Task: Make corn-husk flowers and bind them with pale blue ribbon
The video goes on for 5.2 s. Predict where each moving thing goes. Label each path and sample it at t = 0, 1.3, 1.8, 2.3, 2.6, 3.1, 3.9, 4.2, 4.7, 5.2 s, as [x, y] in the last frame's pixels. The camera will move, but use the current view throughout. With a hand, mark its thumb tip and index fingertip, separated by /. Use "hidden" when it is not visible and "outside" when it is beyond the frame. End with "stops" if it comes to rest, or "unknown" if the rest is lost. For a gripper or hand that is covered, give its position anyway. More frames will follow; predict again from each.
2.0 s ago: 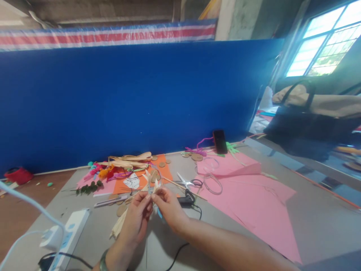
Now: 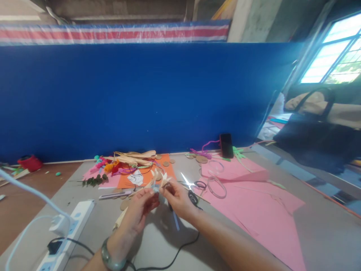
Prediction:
pale blue ribbon: [157, 189] [161, 186] [163, 184] [163, 185] [163, 185] [162, 189] [160, 189] [160, 187] stops
left hand: [154, 192]/[156, 191] [157, 193]/[157, 192] [160, 195]/[160, 195] [160, 197]/[161, 193] [158, 196]/[159, 193] [161, 195]/[161, 193] [161, 197]/[161, 196] [158, 195]/[158, 192] [158, 195]/[158, 195] [160, 195]/[160, 197]
right hand: [160, 187]/[160, 190] [157, 195]/[159, 200] [159, 193]/[161, 198] [159, 193]/[160, 196] [161, 189]/[165, 189] [160, 188]/[164, 190] [159, 191]/[161, 192] [157, 194]/[159, 192] [158, 192]/[161, 195] [159, 190]/[162, 194]

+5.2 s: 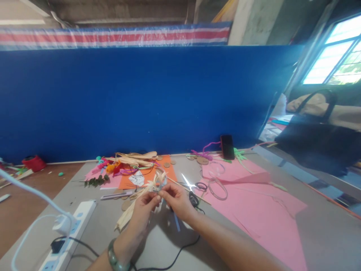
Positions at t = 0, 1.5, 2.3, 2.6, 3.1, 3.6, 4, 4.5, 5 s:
corn-husk flower on wire stem: [157, 184] [155, 183] [155, 184] [155, 184] [153, 184] [151, 185] [147, 185] [150, 186] [152, 188]
left hand: [160, 196]/[160, 198] [156, 194]/[153, 193] [158, 195]/[157, 196] [159, 195]/[159, 200] [159, 194]/[156, 195] [157, 194]/[155, 195] [157, 195]/[156, 196] [154, 191]/[152, 194] [154, 191]/[153, 194]
right hand: [159, 191]/[163, 195] [158, 196]/[158, 194] [158, 199]/[160, 196] [159, 199]/[162, 198] [160, 194]/[160, 198] [158, 199]/[160, 199] [161, 196]/[160, 202] [160, 196]/[162, 202] [159, 194]/[162, 198]

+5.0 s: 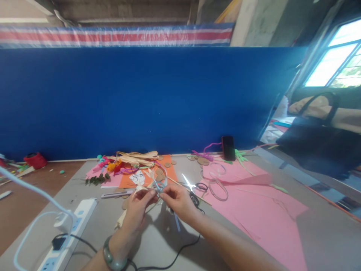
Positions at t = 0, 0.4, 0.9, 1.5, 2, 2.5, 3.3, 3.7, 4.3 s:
corn-husk flower on wire stem: [153, 187] [153, 187] [154, 188] [153, 189] [156, 189] [158, 196] [156, 193] stops
pale blue ribbon: [160, 187] [159, 187] [160, 187] [160, 187] [161, 184] [166, 192] [161, 188] [162, 191] [162, 190]
left hand: [155, 190]/[154, 193] [156, 190]/[154, 193] [155, 191]/[154, 193] [151, 187]/[150, 189] [154, 189]/[155, 194] [158, 207]/[153, 211] [155, 189]/[154, 196] [156, 192]/[154, 199] [157, 195]/[155, 201]
right hand: [160, 193]/[162, 198] [161, 195]/[162, 197] [160, 193]/[162, 196] [160, 192]/[164, 195] [163, 187]/[166, 191] [166, 184]/[169, 188] [159, 195]/[159, 197] stops

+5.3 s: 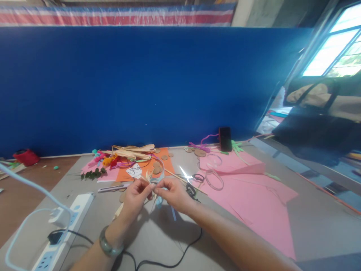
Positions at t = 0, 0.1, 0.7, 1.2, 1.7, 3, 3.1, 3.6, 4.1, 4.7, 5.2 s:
corn-husk flower on wire stem: [152, 184] [152, 184] [151, 184] [152, 183] [150, 182] [151, 185] [150, 185] [151, 185] [151, 185] [151, 184] [155, 191]
left hand: [154, 184]/[149, 191] [154, 184]/[149, 190] [153, 186]/[149, 190] [153, 185]/[149, 189] [154, 185]/[148, 192] [154, 184]/[149, 188] [154, 184]/[149, 188] [153, 182]/[147, 186] [154, 184]/[148, 186] [154, 184]/[149, 188] [154, 197]/[150, 202]
right hand: [154, 189]/[157, 193] [154, 189]/[156, 193] [153, 190]/[157, 193] [153, 190]/[157, 194] [153, 190]/[156, 192] [153, 189]/[156, 191] [153, 189]/[155, 192] [156, 186]/[157, 191] [155, 189]/[158, 190] [153, 188]/[155, 191] [159, 180]/[162, 183]

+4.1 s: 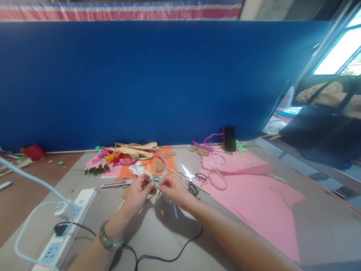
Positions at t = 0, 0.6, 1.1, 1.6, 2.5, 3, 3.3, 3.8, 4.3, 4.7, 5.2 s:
corn-husk flower on wire stem: [154, 183] [153, 182] [157, 189] [154, 180] [152, 179] [152, 178] [152, 177] [153, 176] [153, 174] stops
left hand: [157, 182]/[151, 184] [157, 181]/[152, 186] [156, 195]/[152, 199] [153, 178]/[150, 181] [152, 178]/[147, 183] [152, 178]/[148, 182] [152, 179]/[149, 182] [154, 181]/[150, 183] [154, 178]/[153, 181] [156, 179]/[156, 182] [157, 183]/[157, 181]
right hand: [158, 186]/[161, 188] [156, 186]/[158, 189] [162, 178]/[165, 181] unknown

